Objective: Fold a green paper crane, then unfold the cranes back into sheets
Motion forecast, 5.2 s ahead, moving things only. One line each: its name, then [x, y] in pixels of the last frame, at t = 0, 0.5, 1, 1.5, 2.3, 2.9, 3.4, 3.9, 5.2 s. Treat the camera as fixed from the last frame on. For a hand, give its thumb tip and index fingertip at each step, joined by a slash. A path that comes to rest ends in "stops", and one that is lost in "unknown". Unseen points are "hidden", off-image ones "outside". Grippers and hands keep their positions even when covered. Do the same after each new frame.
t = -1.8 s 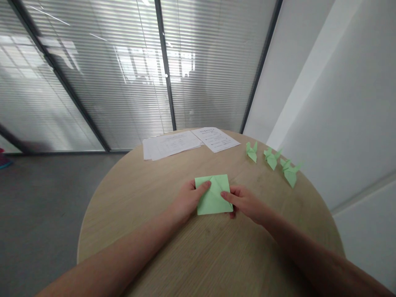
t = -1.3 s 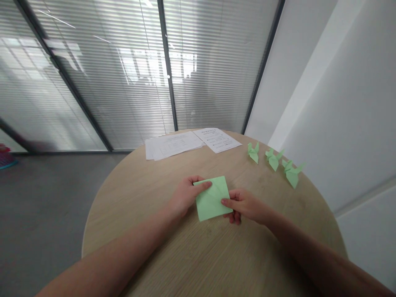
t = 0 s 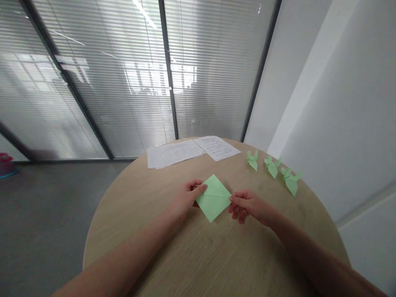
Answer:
folded green origami paper: [213, 198] [214, 195] [215, 197] [217, 192] [225, 207] [229, 201] [229, 202] [225, 201] [214, 192]
left hand: [209, 185]/[206, 188] [209, 190]/[204, 178] [209, 192]/[210, 188] [210, 192]/[214, 188] [211, 212]/[222, 203] [217, 209]/[225, 207] [218, 209]/[227, 210] [217, 193]/[213, 181] [211, 185]/[212, 188]
right hand: [227, 198]/[230, 207] [227, 195]/[228, 203] [226, 197]/[222, 197] [227, 194]/[222, 193] [227, 201]/[220, 196] [229, 195]/[223, 191] [228, 194]/[223, 190] [224, 194]/[219, 190] [216, 205]/[218, 207]

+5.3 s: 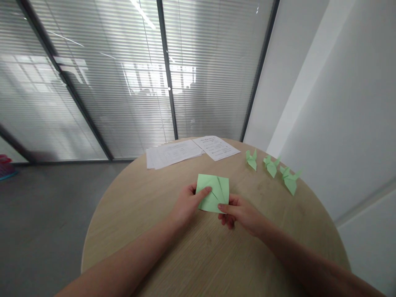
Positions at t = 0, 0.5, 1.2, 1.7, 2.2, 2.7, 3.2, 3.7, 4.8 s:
folded green origami paper: [213, 194] [214, 196] [216, 200] [220, 192] [220, 193] [215, 207] [220, 210] [219, 211] [219, 215]
left hand: [212, 187]/[212, 191] [214, 190]/[213, 193] [217, 192]/[216, 197] [216, 192]/[215, 202] [204, 180]/[207, 186] [215, 198]/[215, 197] [215, 196]/[214, 194] [215, 195]/[216, 194] [216, 201]/[216, 201]
right hand: [216, 206]/[218, 209] [214, 205]/[219, 220] [214, 206]/[216, 218] [218, 198]/[218, 208] [219, 199]/[220, 211] [220, 201]/[217, 195] [222, 197]/[223, 194] [224, 198]/[219, 195] [220, 202]/[220, 210]

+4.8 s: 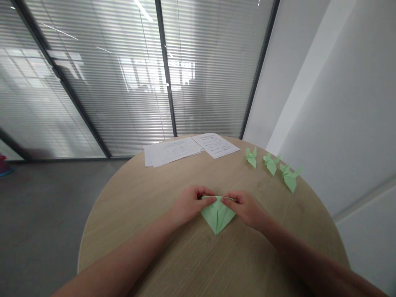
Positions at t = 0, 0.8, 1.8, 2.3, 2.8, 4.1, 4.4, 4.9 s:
folded green origami paper: [218, 213] [219, 206] [219, 207] [216, 213] [216, 206] [210, 189] [211, 193] [207, 195]
left hand: [215, 199]/[214, 199] [212, 191]/[208, 200] [215, 199]/[209, 206] [214, 200]/[211, 205] [214, 197]/[207, 205] [207, 179]/[208, 177] [207, 183]/[210, 183] [206, 182]/[202, 187]
right hand: [219, 200]/[219, 208] [222, 194]/[222, 201] [220, 197]/[221, 201] [218, 199]/[221, 204] [220, 192]/[222, 198] [215, 177]/[216, 185] [213, 181]/[215, 190] [212, 183]/[213, 188]

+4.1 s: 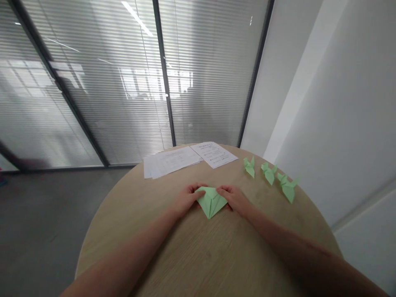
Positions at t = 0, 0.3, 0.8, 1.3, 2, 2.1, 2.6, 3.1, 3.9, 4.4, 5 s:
folded green origami paper: [211, 201] [212, 206] [208, 208] [213, 206] [211, 208] [212, 208] [208, 215] [210, 207] stops
left hand: [208, 192]/[208, 189] [208, 195]/[210, 195] [206, 194]/[203, 199] [207, 193]/[202, 201] [204, 194]/[200, 204] [205, 194]/[201, 204] [206, 199]/[204, 205] [202, 192]/[202, 200] [199, 190]/[197, 199] [202, 191]/[200, 200] [203, 193]/[202, 203]
right hand: [215, 189]/[216, 196] [213, 193]/[216, 202] [212, 195]/[213, 200] [216, 192]/[219, 196] [214, 194]/[215, 201] [214, 195]/[216, 201] [212, 201]/[214, 208] [215, 195]/[218, 203] stops

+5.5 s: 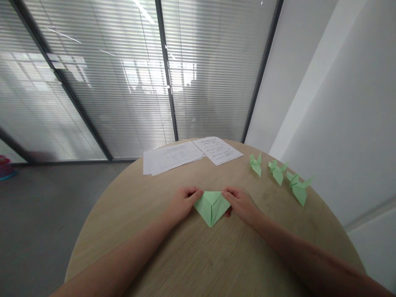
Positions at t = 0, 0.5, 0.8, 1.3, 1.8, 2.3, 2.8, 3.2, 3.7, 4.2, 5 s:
folded green origami paper: [212, 207] [212, 204] [207, 203] [208, 201] [210, 200] [211, 199] [209, 197] [208, 195] [208, 194] [207, 195] [206, 199]
left hand: [204, 191]/[202, 202] [206, 195]/[207, 191] [202, 188]/[201, 195] [199, 187]/[199, 188] [207, 195]/[206, 187] [206, 199]/[207, 185] [198, 204]/[206, 183] [197, 194]/[204, 185] [195, 188]/[201, 184] [194, 184]/[201, 184] unknown
right hand: [220, 192]/[223, 201] [220, 190]/[221, 199] [218, 192]/[220, 192] [218, 196]/[212, 185] [219, 195]/[215, 191] [218, 193]/[218, 189] [217, 196]/[217, 184] [219, 193]/[216, 183] [220, 191]/[216, 183] [218, 193]/[215, 185] [215, 197]/[214, 190]

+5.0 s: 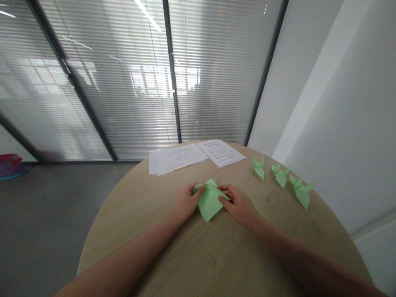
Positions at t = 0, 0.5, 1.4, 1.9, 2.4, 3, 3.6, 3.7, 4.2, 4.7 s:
folded green origami paper: [210, 200] [213, 202] [218, 200] [212, 197] [213, 203] [212, 204] [215, 211] [212, 208] [208, 204] [209, 207]
right hand: [219, 198]/[217, 191] [221, 193]/[220, 193] [224, 189]/[220, 189] [230, 186]/[218, 184] [218, 197]/[214, 189] [220, 192]/[214, 189] [223, 194]/[213, 191] [223, 195]/[214, 187] [211, 207]/[218, 180] [218, 192]/[215, 191]

